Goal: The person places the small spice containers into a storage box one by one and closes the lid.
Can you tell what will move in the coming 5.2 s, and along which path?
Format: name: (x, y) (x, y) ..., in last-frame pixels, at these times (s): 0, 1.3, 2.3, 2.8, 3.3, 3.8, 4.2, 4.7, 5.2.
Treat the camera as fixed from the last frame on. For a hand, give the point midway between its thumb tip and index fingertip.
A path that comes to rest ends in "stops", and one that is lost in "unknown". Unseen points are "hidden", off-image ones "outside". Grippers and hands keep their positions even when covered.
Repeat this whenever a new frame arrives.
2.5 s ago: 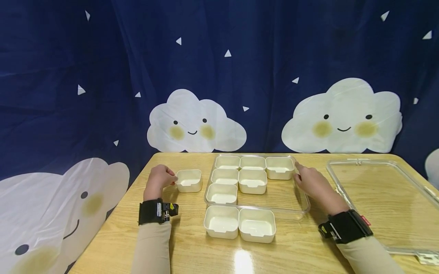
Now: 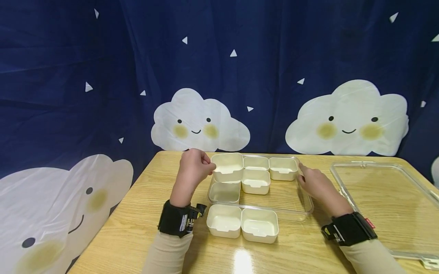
small white spice container: (227, 167) (258, 192) (256, 197) stops
left hand: (213, 167) (242, 189) (239, 196) (242, 196) (243, 195) (243, 193) (244, 193) (241, 185) (213, 174)

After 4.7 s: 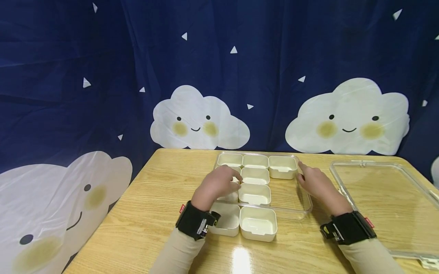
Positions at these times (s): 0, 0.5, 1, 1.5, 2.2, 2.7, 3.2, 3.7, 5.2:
small white spice container: (259, 223) (259, 223) (259, 223) (259, 223) (260, 225) (262, 228) (263, 214) (284, 178) (286, 183)
left hand: (241, 183) (212, 172) (213, 177) stops
right hand: (300, 166) (298, 167) (284, 196) (278, 223) (276, 225) (278, 220) (280, 207) (302, 181) (303, 179)

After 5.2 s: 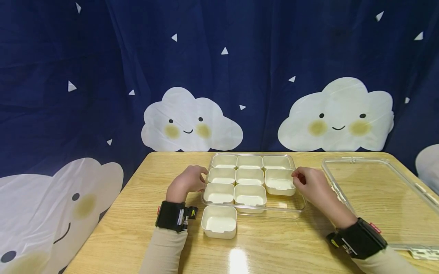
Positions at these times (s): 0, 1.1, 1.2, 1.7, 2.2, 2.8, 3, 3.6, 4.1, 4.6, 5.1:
right hand: (297, 178) (297, 179) (297, 180) (293, 182) (291, 183) (291, 179) (291, 179) (291, 179) (275, 183) (243, 228) (246, 234)

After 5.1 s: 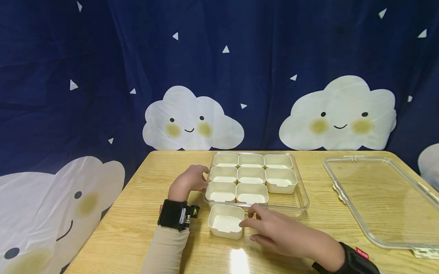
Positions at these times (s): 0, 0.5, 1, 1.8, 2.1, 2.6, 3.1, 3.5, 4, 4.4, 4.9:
small white spice container: (226, 221) (241, 230) (248, 232) (249, 234) (253, 222) (274, 193) (288, 189) (290, 195) (288, 198) (289, 199) (288, 202)
right hand: (248, 232) (260, 238) (266, 242) (269, 243) (274, 232) (292, 205) (304, 198) (304, 203) (303, 206) stops

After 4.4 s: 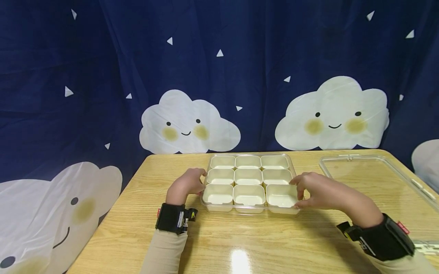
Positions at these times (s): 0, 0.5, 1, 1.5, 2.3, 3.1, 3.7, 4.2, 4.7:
small white spice container: (283, 198) (282, 201) (283, 201) (279, 201) (279, 182) stops
clear plastic storage box: (250, 183) (250, 183) (250, 183) (250, 183) (250, 183) (249, 177) (249, 174) (249, 169) (249, 170)
clear plastic lid with latches: (378, 197) (378, 197) (378, 197) (378, 197) (378, 197) (378, 197) (378, 197) (378, 197) (387, 197)
left hand: (206, 182) (207, 181) (207, 182) (207, 182) (207, 182) (207, 178) (214, 184) (214, 183) (218, 178)
right hand: (300, 207) (299, 208) (296, 208) (283, 203) (271, 205) (271, 196) (287, 187) (290, 181) (344, 205)

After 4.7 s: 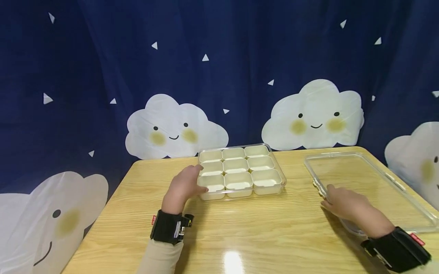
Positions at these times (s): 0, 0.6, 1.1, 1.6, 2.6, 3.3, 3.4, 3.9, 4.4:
clear plastic lid with latches: (364, 190) (357, 199) (338, 214) (332, 219) (300, 240) (300, 241) (299, 240) (301, 240) (309, 240)
left hand: (208, 180) (258, 210) (274, 230) (285, 242) (241, 214) (238, 212) (237, 212) (237, 209) (244, 207)
right hand: (327, 200) (314, 207) (289, 221) (330, 208) unknown

